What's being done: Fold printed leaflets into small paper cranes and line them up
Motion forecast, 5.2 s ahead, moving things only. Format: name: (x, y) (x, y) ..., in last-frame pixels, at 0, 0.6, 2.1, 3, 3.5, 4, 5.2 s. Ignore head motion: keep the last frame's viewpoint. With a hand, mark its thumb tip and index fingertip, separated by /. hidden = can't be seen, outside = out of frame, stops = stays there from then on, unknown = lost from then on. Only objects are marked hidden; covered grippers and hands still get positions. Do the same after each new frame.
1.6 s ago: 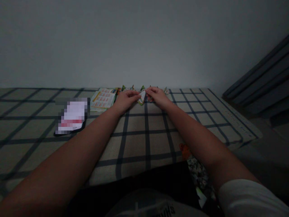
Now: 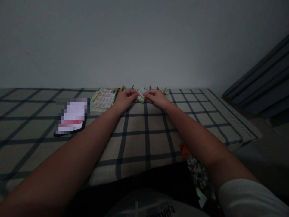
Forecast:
right hand: (142, 95)/(143, 98) (142, 96)/(142, 96) (143, 95)/(139, 93) (141, 97)/(146, 97) (142, 95)/(146, 97) stops

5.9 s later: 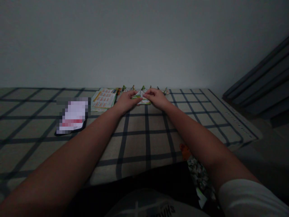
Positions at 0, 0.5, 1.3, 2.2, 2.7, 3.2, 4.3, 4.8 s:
folded white and green printed leaflet: (142, 97) (142, 96) (142, 98) (137, 96) (138, 95) (139, 96) (145, 94) (146, 92)
left hand: (144, 100)/(142, 97) (143, 101)/(143, 97) (143, 97)/(143, 97) (139, 95)/(139, 96) (139, 94)/(139, 94) (141, 96)/(139, 90) (144, 97)/(144, 92) (141, 96)/(142, 91)
right hand: (142, 95)/(145, 96) (143, 95)/(145, 96) (142, 96)/(146, 94) (141, 101)/(139, 100) (141, 99)/(140, 98) (141, 98)/(143, 100) (146, 87)/(150, 95) (149, 84)/(151, 92)

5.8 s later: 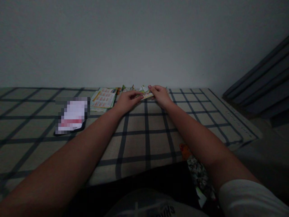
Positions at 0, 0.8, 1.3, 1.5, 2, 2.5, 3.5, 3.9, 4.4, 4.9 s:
folded white and green printed leaflet: (146, 93) (144, 96) (142, 99) (141, 99) (141, 100) (142, 100) (142, 98) (143, 99) (141, 97) (139, 96)
left hand: (144, 97)/(143, 95) (144, 97)/(141, 91) (144, 98)/(141, 98) (144, 97)/(141, 96) (145, 99)/(142, 97) (145, 100)/(143, 98) (145, 100)/(144, 96) (144, 100)/(144, 97) (140, 93)/(139, 87) (137, 91)/(138, 90)
right hand: (147, 84)/(150, 93) (144, 89)/(147, 95) (143, 91)/(143, 92) (141, 94)/(144, 97) (141, 94)/(146, 100) (142, 88)/(146, 100) (142, 93)/(145, 97) (143, 88)/(144, 97) (143, 90)/(143, 91) (146, 97)/(140, 92)

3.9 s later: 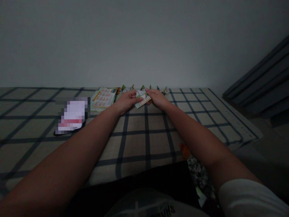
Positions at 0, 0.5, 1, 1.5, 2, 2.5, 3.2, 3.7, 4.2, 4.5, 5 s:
folded white and green printed leaflet: (143, 98) (141, 96) (139, 95) (140, 90) (142, 95) (142, 93) (141, 94) stops
left hand: (144, 99)/(144, 97) (139, 93)/(138, 87) (137, 91)/(138, 89) (142, 93)/(139, 94) (141, 94)/(139, 94) (138, 89)/(138, 88) (138, 89)/(137, 90) (138, 91)/(133, 82) (141, 93)/(140, 91) (142, 96)/(139, 94) (142, 95)/(140, 94)
right hand: (143, 88)/(144, 97) (143, 90)/(142, 91) (146, 97)/(140, 92) (146, 88)/(144, 89) (144, 91)/(145, 94) (148, 91)/(144, 87) (146, 90)/(143, 91) (144, 92)/(145, 82) (145, 94)/(142, 90) (143, 95)/(141, 93) (143, 95)/(142, 94)

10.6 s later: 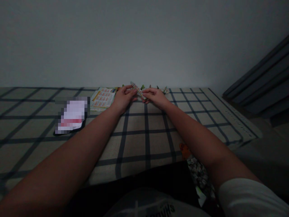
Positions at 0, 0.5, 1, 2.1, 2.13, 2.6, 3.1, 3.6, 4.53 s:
left hand: (138, 90)/(135, 87) (141, 92)/(140, 89) (143, 94)/(142, 90) (139, 92)/(140, 90) (139, 91)/(140, 90) (141, 91)/(139, 94) (142, 92)/(140, 94) (142, 92)/(141, 93) (142, 91)/(139, 96)

